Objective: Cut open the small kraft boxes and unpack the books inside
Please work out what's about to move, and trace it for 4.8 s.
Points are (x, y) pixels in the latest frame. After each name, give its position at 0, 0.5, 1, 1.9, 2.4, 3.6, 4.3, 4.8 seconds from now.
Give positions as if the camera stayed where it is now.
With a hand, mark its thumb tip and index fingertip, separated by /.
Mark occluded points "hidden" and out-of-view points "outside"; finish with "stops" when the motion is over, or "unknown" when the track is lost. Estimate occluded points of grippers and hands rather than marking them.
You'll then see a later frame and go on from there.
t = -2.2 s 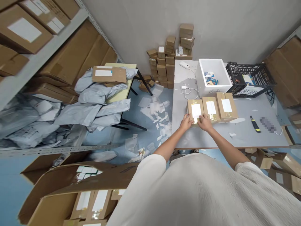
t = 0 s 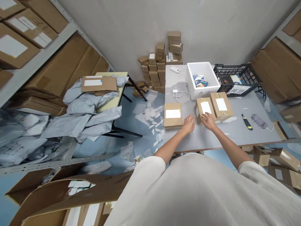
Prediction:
small kraft box with white label: (206, 109) (200, 108) (189, 112) stops
larger taped kraft box with white labels: (222, 105) (222, 105) (222, 105) (222, 105) (222, 103) (210, 106) (226, 107) (234, 110)
left hand: (194, 124)/(196, 116) (204, 123)/(203, 114) (182, 122)/(180, 117) (193, 120)/(193, 114) (220, 117)/(220, 111) (204, 118)/(202, 113) (219, 118)/(218, 114) (225, 122)/(223, 118)
right hand: (203, 119)/(202, 114) (209, 118)/(207, 113) (194, 120)/(192, 114) (203, 118)/(202, 114) (226, 114)/(225, 109) (214, 116)/(212, 111) (230, 117)/(228, 113) (235, 114)/(232, 109)

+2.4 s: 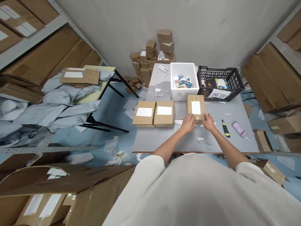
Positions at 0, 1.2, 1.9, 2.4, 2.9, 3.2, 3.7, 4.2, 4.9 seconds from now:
larger taped kraft box with white labels: (196, 109) (184, 111) (201, 113) (209, 117) (207, 118) (203, 121) (205, 122) (209, 122) (209, 126)
left hand: (194, 123)/(195, 117) (177, 122)/(177, 117) (193, 124)/(195, 119) (200, 129)/(199, 124) (206, 133)/(201, 127) (194, 127)/(191, 120) (193, 123)/(188, 114) (194, 116)/(189, 114) (195, 124)/(192, 124)
right hand: (202, 120)/(203, 115) (190, 121)/(191, 116) (206, 124)/(206, 119) (214, 121)/(212, 116) (210, 112)/(211, 107) (213, 121)/(214, 120) (214, 123)/(216, 115) (223, 116)/(221, 118) (219, 124)/(220, 127)

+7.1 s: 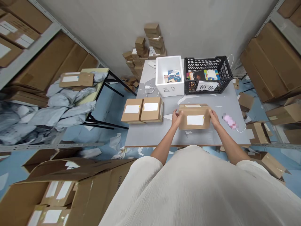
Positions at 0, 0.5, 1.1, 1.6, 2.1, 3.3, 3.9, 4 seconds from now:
larger taped kraft box with white labels: (194, 117) (195, 122) (198, 120) (203, 111) (190, 111) (197, 109) (191, 115) (192, 115)
left hand: (182, 112)/(177, 109) (183, 121)/(181, 119) (186, 119)/(185, 116) (193, 113)/(192, 108) (181, 112)/(183, 109) (200, 113)/(198, 106) (179, 119)/(179, 113) (180, 119)/(180, 114)
right hand: (209, 110)/(209, 109) (206, 121)/(205, 120) (211, 120)/(210, 118) (213, 109)/(211, 107) (198, 114)/(199, 110) (203, 113)/(200, 110) (202, 121)/(202, 116) (203, 122)/(204, 117)

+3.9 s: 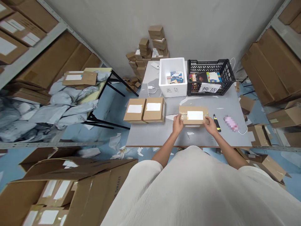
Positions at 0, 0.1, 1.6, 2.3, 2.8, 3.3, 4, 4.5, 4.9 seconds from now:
black and yellow utility knife: (217, 123) (217, 123) (222, 119) (200, 111) (180, 115) (180, 114) (193, 113) (208, 113) (225, 114)
left hand: (182, 119)/(182, 114) (183, 120)/(183, 114) (193, 125)/(191, 119) (189, 124)/(191, 120) stops
right hand: (204, 122)/(205, 117) (205, 122)/(206, 118) (216, 125)/(217, 122) (205, 114)/(203, 113) (194, 116)/(192, 115) (193, 116)/(192, 115) (203, 114)/(203, 115) (213, 115)/(210, 115) (226, 115)/(224, 115)

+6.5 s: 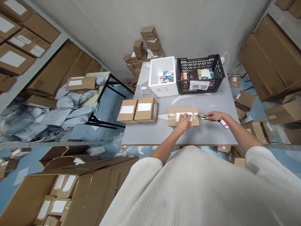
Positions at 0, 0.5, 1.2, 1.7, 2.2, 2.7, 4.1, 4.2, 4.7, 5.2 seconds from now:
black and yellow utility knife: (205, 117) (207, 114) (203, 117) (210, 110) (191, 108) (195, 108) (199, 121) (198, 118) stops
left hand: (191, 126)/(192, 116) (190, 116)/(190, 109) (190, 114)/(191, 107) (190, 115)/(191, 108) (184, 126)/(183, 117) (179, 118)/(179, 114) (188, 127)/(192, 116) (188, 127)/(192, 116) (189, 128)/(191, 119) (188, 128)/(191, 119)
right hand: (204, 120)/(209, 121) (207, 116)/(210, 119) (205, 119)/(203, 115) (210, 113)/(210, 109) (193, 110)/(192, 107) (197, 112)/(198, 109) (195, 118)/(197, 120) (197, 118)/(199, 121) (202, 119)/(203, 121) (202, 118)/(202, 119)

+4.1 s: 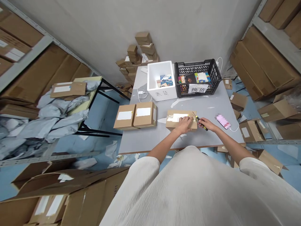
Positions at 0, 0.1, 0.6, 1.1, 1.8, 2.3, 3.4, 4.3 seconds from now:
black and yellow utility knife: (201, 122) (200, 120) (202, 120) (201, 119) (204, 120) (202, 122) (209, 118) (200, 115)
left hand: (190, 129)/(193, 118) (191, 129)/(193, 118) (191, 130)/(193, 121) (190, 130)/(193, 121) (189, 119)/(192, 112) (189, 119)/(190, 110) (190, 119)/(190, 111) (178, 127)/(173, 118)
right hand: (197, 120)/(199, 122) (199, 119)/(201, 123) (204, 121)/(205, 122) (203, 120)/(204, 120) (206, 121)/(204, 123) (205, 125)/(202, 121) (210, 120)/(209, 116) (199, 117)/(200, 115)

